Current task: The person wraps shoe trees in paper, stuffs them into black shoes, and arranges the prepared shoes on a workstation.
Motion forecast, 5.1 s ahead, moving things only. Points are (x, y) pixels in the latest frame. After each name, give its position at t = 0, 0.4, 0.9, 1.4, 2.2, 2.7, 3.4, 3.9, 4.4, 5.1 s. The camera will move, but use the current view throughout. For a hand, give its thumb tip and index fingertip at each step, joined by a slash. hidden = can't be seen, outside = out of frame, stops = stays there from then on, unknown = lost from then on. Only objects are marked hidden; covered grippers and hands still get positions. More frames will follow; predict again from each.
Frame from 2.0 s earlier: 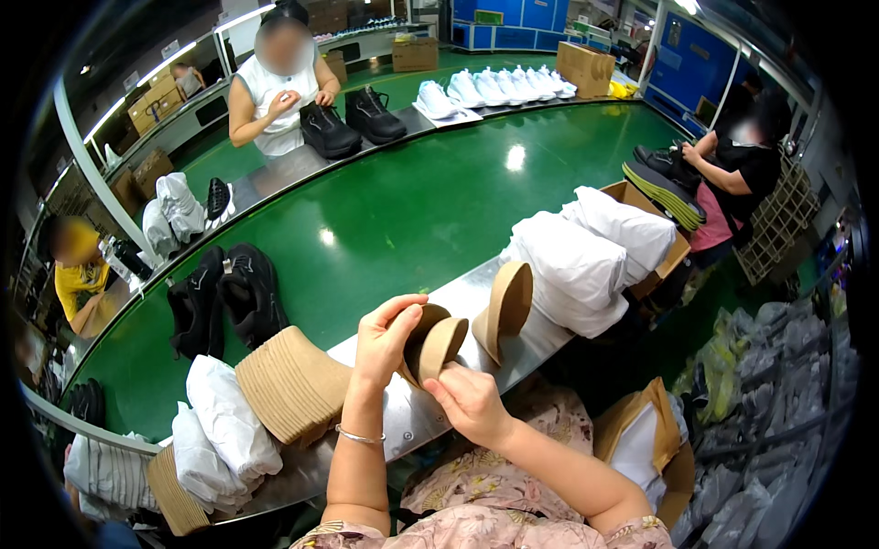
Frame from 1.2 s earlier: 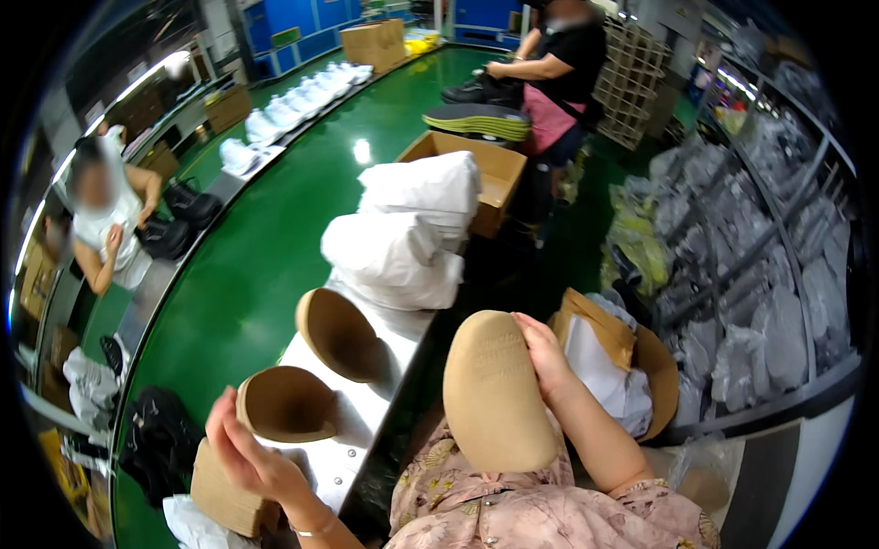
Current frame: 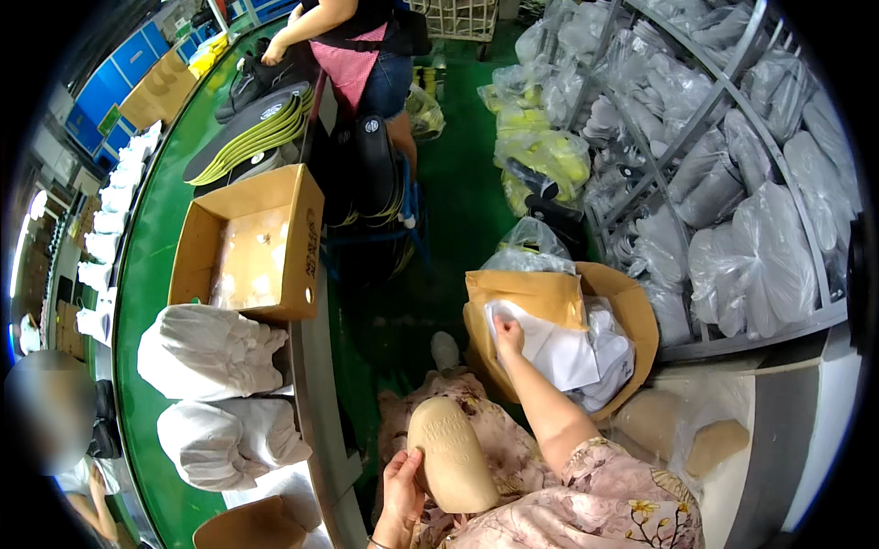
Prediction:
tan cardboard shoe tree: (450, 456) (450, 451) (448, 451) (443, 447) (387, 451) (374, 458) (370, 463) (365, 471) (367, 472) (371, 475)
white wrapping paper sheet: (549, 347) (550, 347) (551, 346) (543, 346) (446, 459) (441, 484) (445, 484) (447, 511) (419, 479) (405, 480)
left hand: (415, 451)/(422, 454) (415, 445)/(423, 449) (413, 446)/(421, 450) (416, 440)/(422, 445) (401, 461)/(404, 456) (385, 471)/(397, 469) (408, 477)/(403, 465) (382, 490)/(392, 459) (352, 481)/(383, 455) (378, 502)/(391, 472)
right hand: (495, 318)/(502, 328) (493, 316)/(503, 322) (501, 318)/(501, 321) (497, 347)/(499, 348) (445, 529)/(441, 521) (450, 546)/(446, 537) (451, 541)/(445, 534) (404, 492)/(380, 455) (416, 511)/(377, 504) (421, 509)/(390, 441)

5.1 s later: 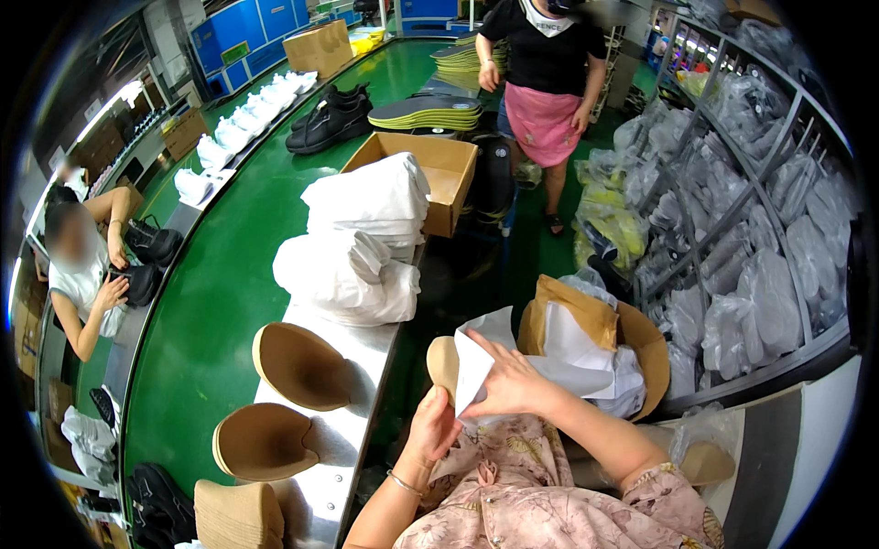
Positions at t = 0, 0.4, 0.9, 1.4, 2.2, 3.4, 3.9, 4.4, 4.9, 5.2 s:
tan cardboard shoe tree: (444, 365) (440, 359) (451, 348) hidden hidden hidden hidden hidden hidden hidden
white wrapping paper sheet: (483, 360) (477, 359) (507, 347) (476, 355) (492, 399) (479, 380) (492, 391) (500, 374) (494, 363) (492, 358)
left hand: (440, 389)/(457, 372) (435, 385)/(453, 367) (452, 368)/(441, 362) (422, 344)/(424, 348) (437, 370)/(439, 351) (448, 353)/(449, 343) (468, 350)/(470, 348) (485, 387)/(481, 376) (460, 376)/(465, 372) (453, 372)/(450, 370)
right hand: (468, 413)/(470, 344) (472, 414)/(463, 338) (481, 398)/(470, 333) (475, 401)/(474, 330) (468, 344)/(481, 342) (471, 411)/(472, 326) (501, 349)/(496, 353) (521, 319)/(515, 328) (519, 305)/(506, 313) (517, 309)/(509, 317)

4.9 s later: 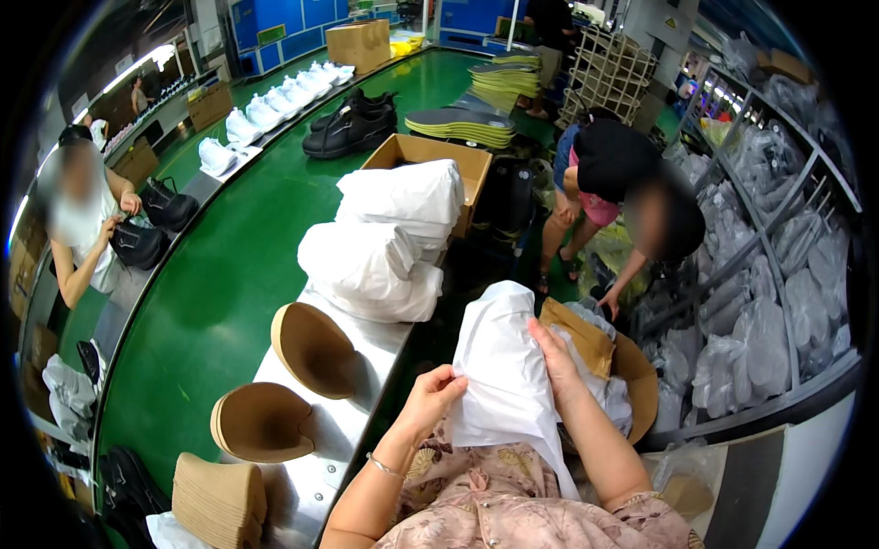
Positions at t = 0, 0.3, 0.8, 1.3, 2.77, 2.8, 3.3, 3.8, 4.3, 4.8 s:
white wrapping paper sheet: (501, 373) (500, 368) (491, 385) (480, 377) (511, 334) (511, 335) (513, 336) (513, 335) (502, 332) (490, 330)
left hand: (466, 382)/(471, 379) (460, 377)/(456, 376) (452, 359)/(475, 357) (443, 362)/(479, 351) (494, 325)/(509, 315) (495, 325)/(510, 315) (477, 327)/(505, 314) (489, 328)/(510, 313) (484, 359)/(504, 329) (493, 366)/(497, 324)
right hand: (533, 320)/(518, 327) (530, 324)/(520, 331) (527, 325)/(497, 326) (518, 328)/(493, 331) (538, 380)/(571, 331) (541, 379)/(570, 332) (536, 387)/(550, 364) (533, 381)/(528, 378) (579, 367)/(523, 347) (558, 352)/(514, 342)

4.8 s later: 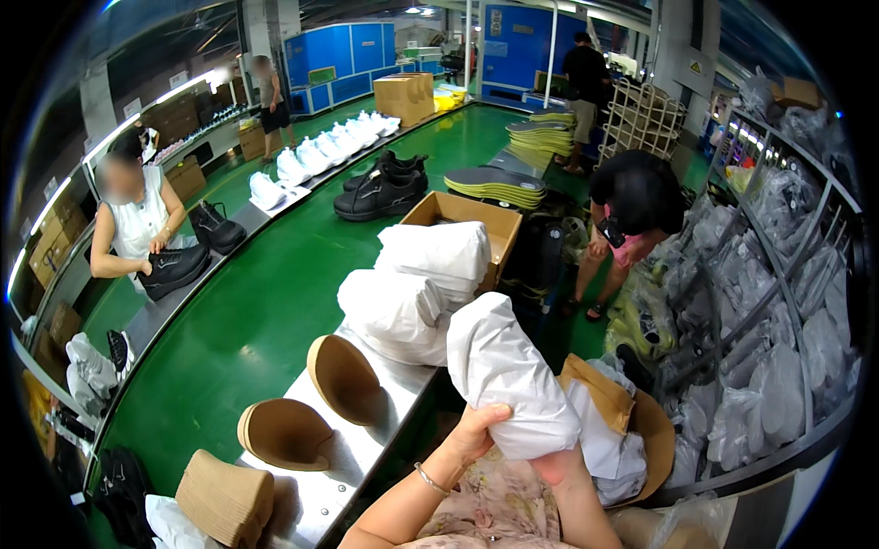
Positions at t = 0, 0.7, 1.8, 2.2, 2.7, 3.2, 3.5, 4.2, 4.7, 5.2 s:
white wrapping paper sheet: (505, 376) (500, 375) (478, 389) (425, 254) (398, 293) stops
tan cardboard shoe tree: (288, 434) (288, 434) (288, 434) (288, 434) (288, 434) (288, 434) (288, 434) (297, 423) (378, 429) (488, 440)
left hand: (503, 407)/(514, 372) (504, 404)/(501, 367) (394, 339)/(426, 332) (396, 335)/(370, 319) (424, 324)/(390, 309) (400, 390)/(363, 362) (239, 433)/(222, 415) (254, 419)/(260, 401) (250, 419)/(248, 399) (433, 432)/(436, 418)
right hand: (569, 401)/(529, 390) (514, 434)/(550, 388) (517, 429)/(527, 383) (450, 284)/(472, 245) (421, 321)/(449, 278) (437, 314)/(464, 261) (374, 377)/(374, 360) (291, 463)/(296, 462) (418, 441)/(411, 432) (525, 391)/(512, 390)

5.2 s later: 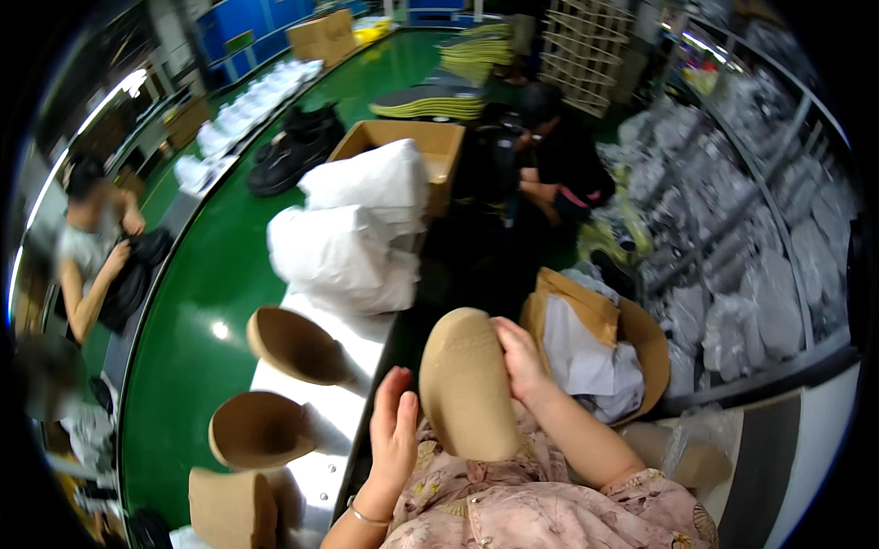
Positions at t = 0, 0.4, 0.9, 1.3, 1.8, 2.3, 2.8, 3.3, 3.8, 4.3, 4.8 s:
tan cardboard shoe tree: (467, 384) (480, 384) (480, 375) (482, 376) (453, 348) (445, 349) (460, 362) (462, 382) (452, 373) (451, 344) (448, 352)
white wrapping paper sheet: (577, 350) (577, 350) (582, 359) (574, 333) (512, 391) (527, 371) (509, 401) (516, 407) (511, 393) (510, 386) (495, 405)
left hand: (401, 394)/(403, 375) (444, 371)/(454, 372) (447, 363)/(452, 366) (467, 366)/(468, 366) (440, 363)/(443, 364) (443, 363)/(445, 367) (466, 386)/(456, 399) (460, 401)/(447, 413) (447, 392)/(438, 401) (441, 379)/(449, 383) (463, 385)/(457, 379)
right hand: (495, 323)/(481, 325) (540, 347)/(533, 349) (548, 335)/(554, 333) (525, 374)/(530, 372) (453, 463)/(452, 456) (466, 432)/(465, 420) (480, 358)/(485, 359) (489, 366)/(487, 375) (502, 355)/(499, 359) (462, 383)/(458, 382) (484, 364)/(467, 344)

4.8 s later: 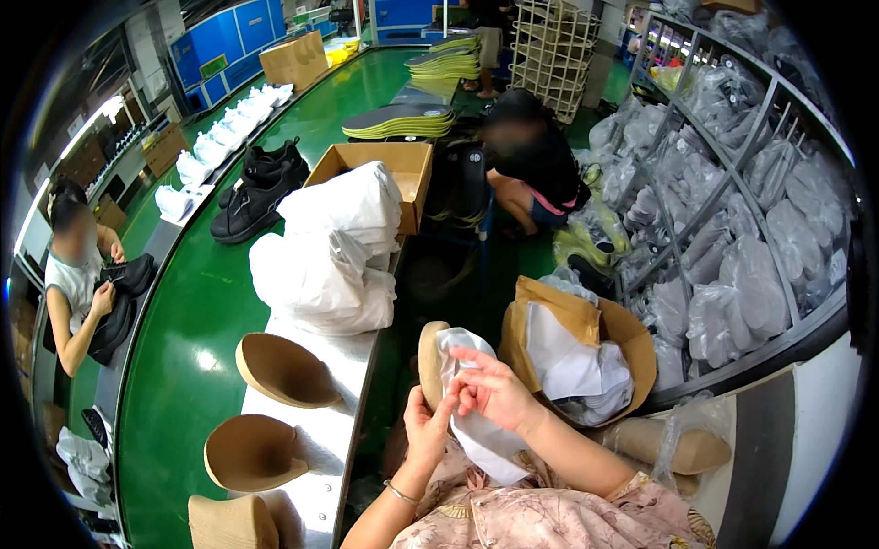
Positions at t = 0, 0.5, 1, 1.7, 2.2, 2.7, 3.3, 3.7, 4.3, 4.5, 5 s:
tan cardboard shoe tree: (434, 364) (446, 362) (448, 348) hidden hidden hidden hidden hidden hidden hidden hidden
white wrapping paper sheet: (483, 412) (499, 414) (486, 411) (492, 396) (486, 396) (461, 364) (459, 369) (468, 370) (489, 382) (467, 403) (477, 396)
left hand: (451, 395)/(445, 390) (458, 398)/(450, 396) (434, 384)/(444, 388) (433, 377)/(451, 369) (447, 379)/(451, 366) (420, 365)/(425, 357) (414, 372)/(420, 358) (410, 368)/(413, 352) (437, 382)/(443, 366) (436, 391)/(442, 375) (449, 392)/(454, 378)
right hand: (470, 373)/(452, 354) (475, 366)/(476, 345) (487, 356)/(491, 349) (476, 327)/(468, 311) (471, 321)/(475, 300) (508, 403)/(492, 380) (497, 398)/(497, 354) (506, 423)/(510, 404) (465, 387)/(469, 346) (462, 393)/(475, 349) (503, 344)/(476, 361)

